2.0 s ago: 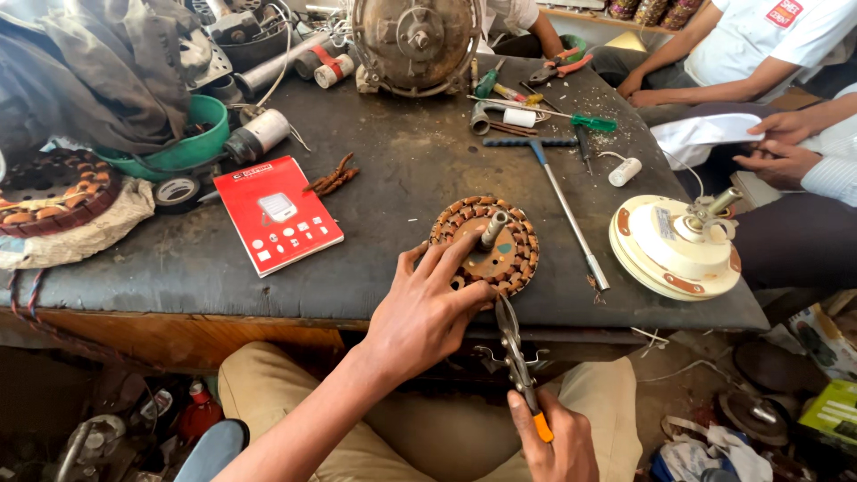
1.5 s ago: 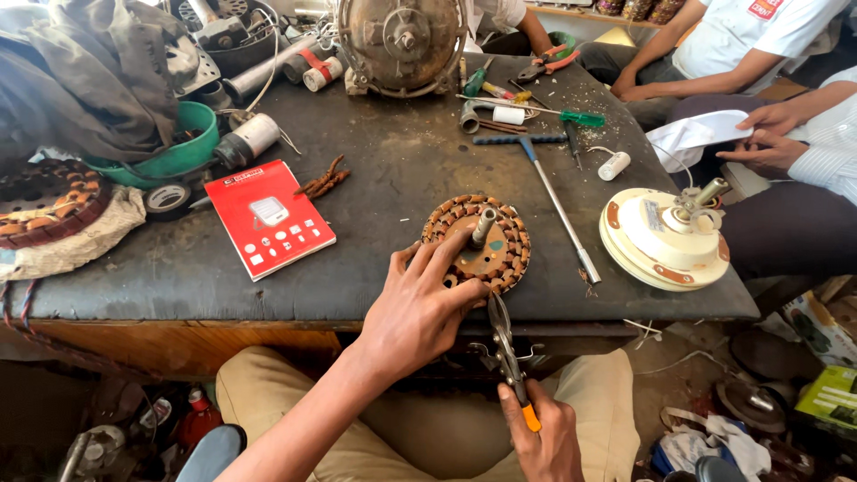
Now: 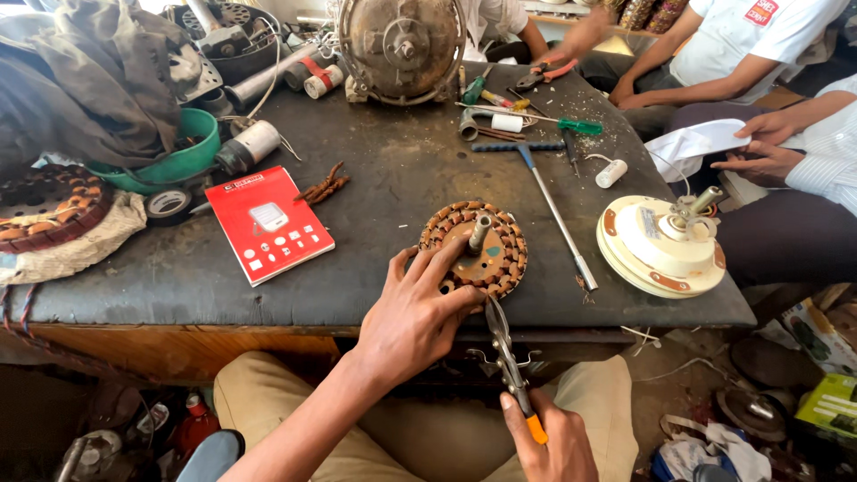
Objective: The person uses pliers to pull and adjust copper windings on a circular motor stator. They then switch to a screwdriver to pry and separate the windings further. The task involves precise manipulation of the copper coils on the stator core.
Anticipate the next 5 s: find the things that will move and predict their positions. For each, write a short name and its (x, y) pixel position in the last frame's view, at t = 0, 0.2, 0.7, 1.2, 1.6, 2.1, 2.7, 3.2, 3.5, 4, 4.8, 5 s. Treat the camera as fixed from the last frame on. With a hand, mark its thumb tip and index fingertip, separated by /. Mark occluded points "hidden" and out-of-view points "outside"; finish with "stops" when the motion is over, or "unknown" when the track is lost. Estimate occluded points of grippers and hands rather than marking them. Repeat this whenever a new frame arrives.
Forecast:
round motor stator with copper windings: (473, 253) (473, 252) (472, 255) (473, 254) (469, 252) (449, 263) (475, 254) stops
metal snips with orange handles: (514, 376) (511, 374) (506, 374) (512, 378) (516, 374) (474, 341) (517, 379) (529, 382) (510, 389) (504, 384) (520, 383) (513, 383)
left hand: (465, 313)/(478, 297) (467, 312)/(478, 296) (464, 314)/(473, 300) (462, 314)/(478, 298) (456, 313)/(474, 298) (448, 311)/(450, 300) (471, 313)/(482, 294) stops
right hand: (510, 416)/(507, 395) (509, 412)/(499, 389) (506, 407)/(495, 385) (513, 428)/(500, 402) (531, 434)/(509, 401) (563, 384)/(562, 346) (503, 406)/(513, 397) (520, 404)/(538, 410) (496, 415)/(517, 403) (493, 400)/(513, 411) (515, 421)/(546, 434) (499, 408)/(522, 402)

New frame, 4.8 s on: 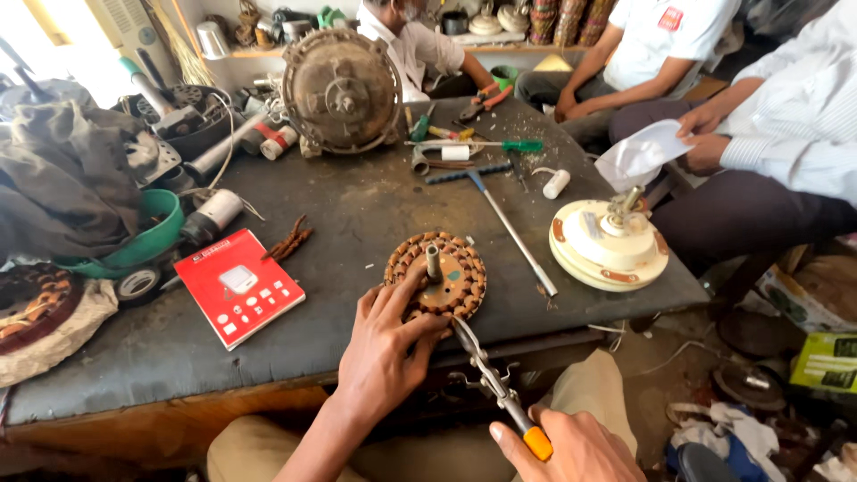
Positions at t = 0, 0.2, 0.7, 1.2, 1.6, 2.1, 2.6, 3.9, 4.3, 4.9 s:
right hand: (505, 434)/(539, 443) (491, 425)/(514, 415) (472, 405)/(486, 387) (487, 429)/(494, 429) (519, 414)/(542, 388) (499, 433)/(510, 410) (490, 406)/(517, 405) (486, 408)/(505, 402) (486, 406)/(504, 400) (485, 426)/(503, 419)

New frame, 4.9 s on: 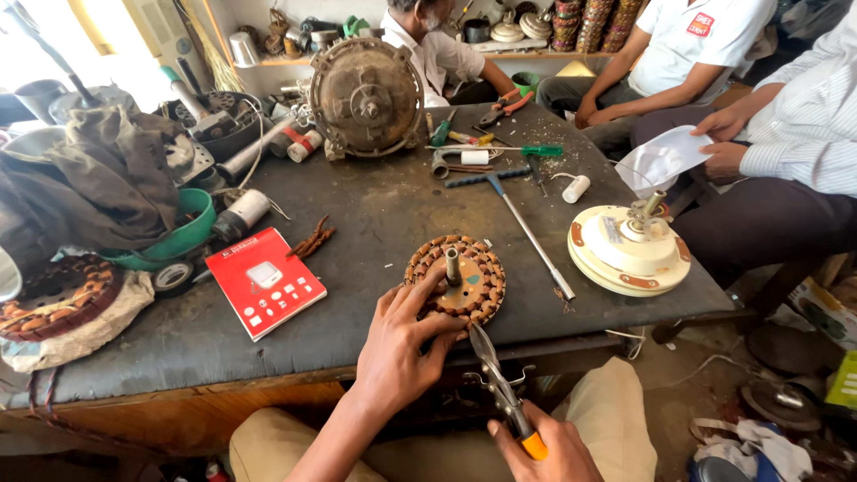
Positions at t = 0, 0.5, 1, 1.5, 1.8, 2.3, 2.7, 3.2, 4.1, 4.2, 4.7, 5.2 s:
metal snips with orange handles: (506, 398) (514, 399) (504, 393) (504, 403) (539, 424) (530, 319) (533, 420) (519, 406) (522, 398) (520, 391) (510, 390) (510, 389)
right hand: (496, 428)/(514, 423) (505, 433)/(536, 409) (498, 415)/(514, 411) (495, 421)/(507, 416) (519, 427)/(537, 428) (516, 350)/(557, 308) (531, 446)/(549, 418) (517, 426)/(529, 413) (536, 438)/(521, 408) (552, 450)/(520, 407) (504, 406)/(517, 391) (506, 409)/(522, 409)

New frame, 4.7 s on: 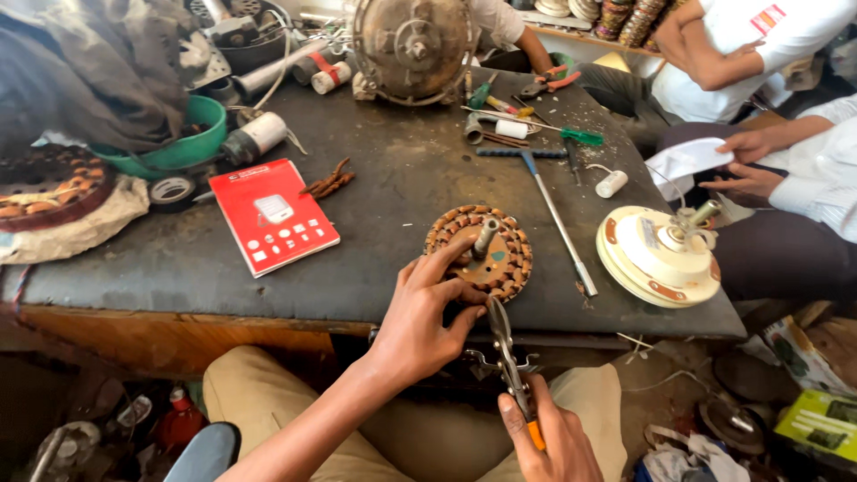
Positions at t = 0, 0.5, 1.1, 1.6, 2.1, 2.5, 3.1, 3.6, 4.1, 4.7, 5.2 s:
metal snips with orange handles: (513, 376) (510, 374) (516, 382) (509, 372) (563, 334) (557, 217) (489, 188) (497, 188) stops
right hand: (505, 391)/(515, 377) (502, 393)/(516, 394) (515, 413)/(518, 412) (504, 370)/(522, 366) (542, 352)/(576, 352) (537, 242)/(585, 230) (507, 179)/(523, 162) (509, 255)/(514, 237) (493, 330)/(489, 290) (501, 317)/(503, 306) (499, 314)/(505, 285)

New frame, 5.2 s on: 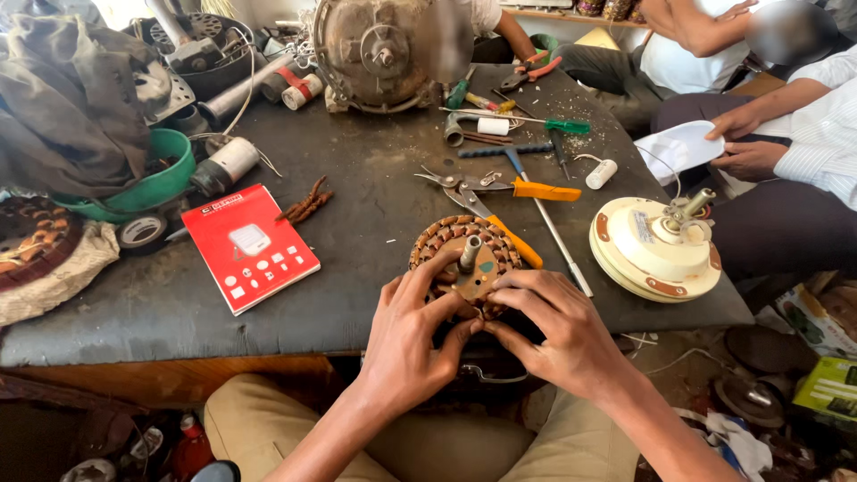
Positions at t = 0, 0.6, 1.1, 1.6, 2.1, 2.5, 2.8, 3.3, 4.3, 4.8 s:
metal snips with orange handles: (481, 197) (481, 197) (481, 197) (481, 197) (481, 197) (481, 197) (481, 197) (481, 197) (535, 241) (565, 393)
left hand: (472, 330)/(466, 316) (471, 332)/(465, 315) (479, 332)/(470, 320) (481, 328)/(474, 316) (466, 333)/(459, 322) (471, 330)/(466, 313) (483, 328)/(472, 314) (499, 333)/(478, 305) (493, 329)/(478, 314) (487, 332)/(481, 308)
right hand: (493, 329)/(496, 299) (491, 331)/(495, 308) (494, 329)/(498, 306) (495, 318)/(506, 281) (478, 318)/(493, 251) (484, 310)/(488, 262) (515, 301)/(507, 254) (533, 284)/(536, 221) (581, 287)/(578, 250) outside/(616, 437)

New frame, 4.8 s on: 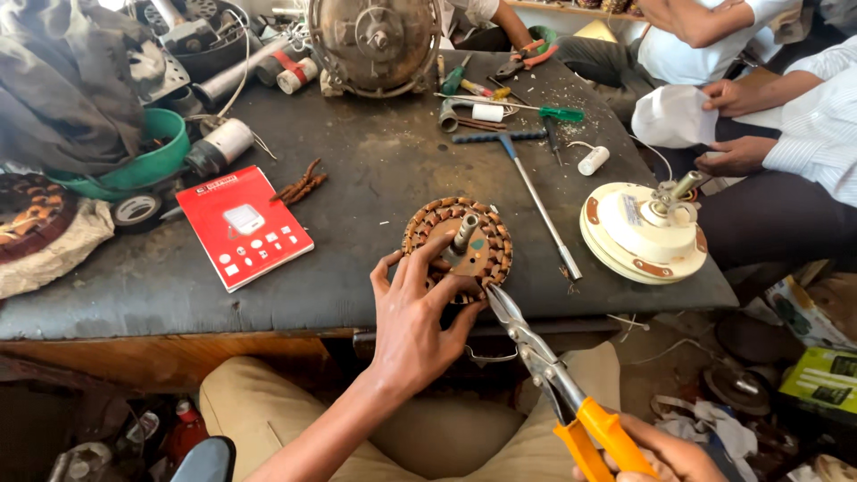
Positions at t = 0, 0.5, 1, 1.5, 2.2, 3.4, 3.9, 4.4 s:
metal snips with orange handles: (552, 375) (555, 369) (552, 363) (549, 371) (552, 358) (464, 177) stops
left hand: (477, 311)/(471, 287) (477, 316)/(472, 291) (476, 316)/(471, 298) (476, 317)/(473, 299) (475, 317)/(474, 296) (477, 307)/(467, 289) (479, 303)/(473, 269) (480, 308)/(466, 292)
right hand: (632, 470)/(600, 420) (628, 458)/(613, 384) (611, 453)/(597, 369) (556, 421)/(563, 363) (573, 411)/(587, 377) (493, 209)/(478, 161) (511, 283)/(498, 248) (500, 309)/(495, 283)

